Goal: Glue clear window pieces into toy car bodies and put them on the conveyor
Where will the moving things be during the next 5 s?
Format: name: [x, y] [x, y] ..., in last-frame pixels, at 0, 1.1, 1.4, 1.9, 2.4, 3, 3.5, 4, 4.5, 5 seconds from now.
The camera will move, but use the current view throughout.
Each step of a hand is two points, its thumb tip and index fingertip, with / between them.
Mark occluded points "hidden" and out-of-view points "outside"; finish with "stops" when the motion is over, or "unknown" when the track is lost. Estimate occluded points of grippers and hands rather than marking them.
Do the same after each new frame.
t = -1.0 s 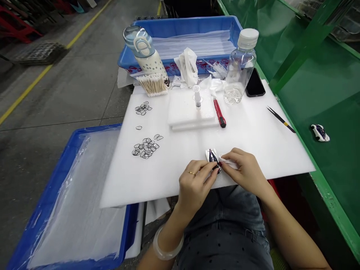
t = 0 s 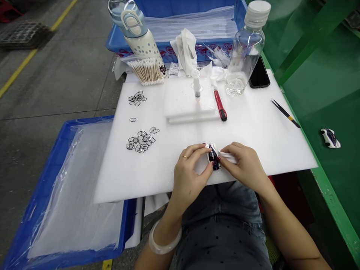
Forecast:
white and black toy car body: [213, 156] [215, 161] [215, 160] [329, 132] [342, 152] stops
white and black toy car body: [330, 138] [330, 138] [330, 138] [345, 161] [294, 135] [199, 168] [198, 157] [195, 157] [197, 157] [198, 157]
white wiping tissue: [227, 156] [248, 127] [255, 133] stops
glue syringe: [196, 83] [196, 83] [196, 83] [196, 83] [196, 83] [203, 74] [248, 132] [218, 139] [220, 142] [222, 143]
left hand: [208, 162]/[212, 151] [216, 166]/[215, 147] [207, 170]/[207, 142] [206, 163]/[209, 148] [215, 166]/[213, 146] [200, 175]/[205, 153] [205, 161]/[206, 148] [204, 160]/[205, 151] stops
right hand: [219, 156]/[220, 156] [248, 128]/[247, 116] [211, 169]/[213, 153] [338, 138]/[354, 131] [283, 150]/[292, 128] [194, 89]/[196, 98] [292, 106]/[236, 149] [255, 106]/[222, 152] [260, 112]/[224, 156] [255, 117]/[223, 159]

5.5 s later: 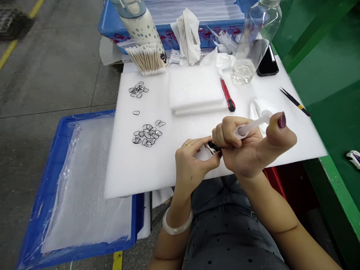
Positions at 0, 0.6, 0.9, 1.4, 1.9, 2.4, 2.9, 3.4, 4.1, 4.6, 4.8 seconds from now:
white and black toy car body: [213, 147] [216, 150] [218, 155] [215, 153] stops
white wiping tissue: [259, 110] [259, 110] [259, 110] [237, 132] [225, 145] [239, 183] hidden outside [298, 73] [298, 75] [309, 72]
glue syringe: [245, 130] [266, 35] [209, 68] stops
clear bottle with white cap: [256, 40] [256, 40] [256, 40] [256, 40] [256, 40] [256, 40] [256, 40] [259, 53] [262, 66] [254, 69] [263, 67]
left hand: [214, 150]/[217, 141] [215, 156]/[216, 142] [216, 161]/[219, 146] [214, 164]/[215, 140] [214, 163]/[213, 140] [253, 194]/[239, 197] [170, 156]/[174, 160] [154, 143]/[162, 140] [159, 124]/[178, 122] [176, 131]/[186, 131] [182, 128]/[186, 134]

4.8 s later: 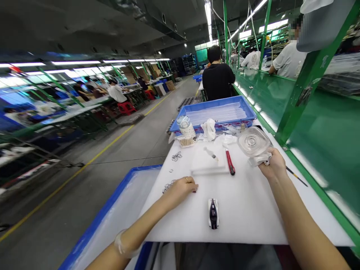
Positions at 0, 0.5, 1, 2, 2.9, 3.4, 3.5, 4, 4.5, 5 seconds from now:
white wiping tissue: [260, 159] [245, 121] [283, 147] [238, 207] [229, 213] [228, 216] [229, 216] [227, 223] [224, 217] [228, 218]
clear bottle with white cap: [254, 143] [247, 142] stops
left hand: [193, 186]/[196, 192] [190, 191]/[192, 193] [196, 210]/[203, 208] [195, 215]/[196, 209] [208, 219]/[208, 205] [208, 218]/[210, 205] [208, 218]/[211, 206] [217, 229]/[211, 203] [213, 226]/[210, 205] [215, 226]/[210, 204]
right hand: [265, 147]/[265, 146] [247, 129]/[247, 117] [309, 136]/[315, 149] [234, 209]/[231, 209] [220, 216]/[222, 218] [217, 216]/[222, 219] [216, 216]/[222, 220] [226, 228]/[220, 223] [216, 217]/[214, 213] [216, 219]/[215, 219]

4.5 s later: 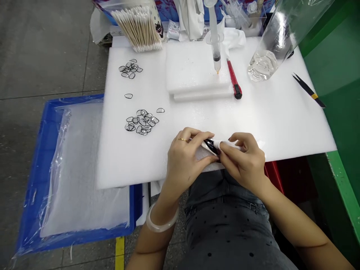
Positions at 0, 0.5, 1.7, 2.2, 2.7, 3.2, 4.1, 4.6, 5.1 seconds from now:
white and black toy car body: [211, 146] [212, 147] [216, 146] outside hidden hidden hidden hidden hidden
white wiping tissue: [228, 146] [233, 146] [261, 107] stops
clear bottle with white cap: [283, 36] [283, 36] [283, 36] [283, 36] [264, 31] [265, 25] stops
left hand: [217, 155]/[212, 136] [219, 155]/[213, 135] [217, 162]/[204, 127] [210, 148]/[211, 138] unknown
right hand: [223, 147]/[220, 143] [225, 149]/[223, 149] [241, 130]/[245, 110] outside [247, 82]/[250, 63] [271, 43]/[282, 33] [287, 42]/[288, 29] [289, 42]/[278, 33] [296, 42]/[283, 41]

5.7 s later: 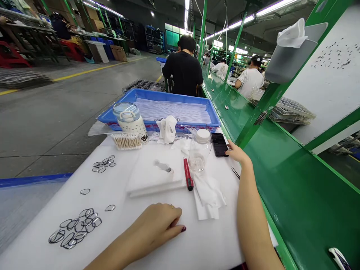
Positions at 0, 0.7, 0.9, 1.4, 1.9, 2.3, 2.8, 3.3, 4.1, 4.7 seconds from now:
right hand: [225, 153]/[227, 140] [221, 143]/[224, 138] [217, 136]/[219, 134] [221, 141]/[222, 139] [221, 141]/[222, 138] [223, 145]/[224, 138] [222, 153]/[227, 136] [225, 143]/[226, 140] [222, 144]/[224, 140] [220, 145]/[226, 138]

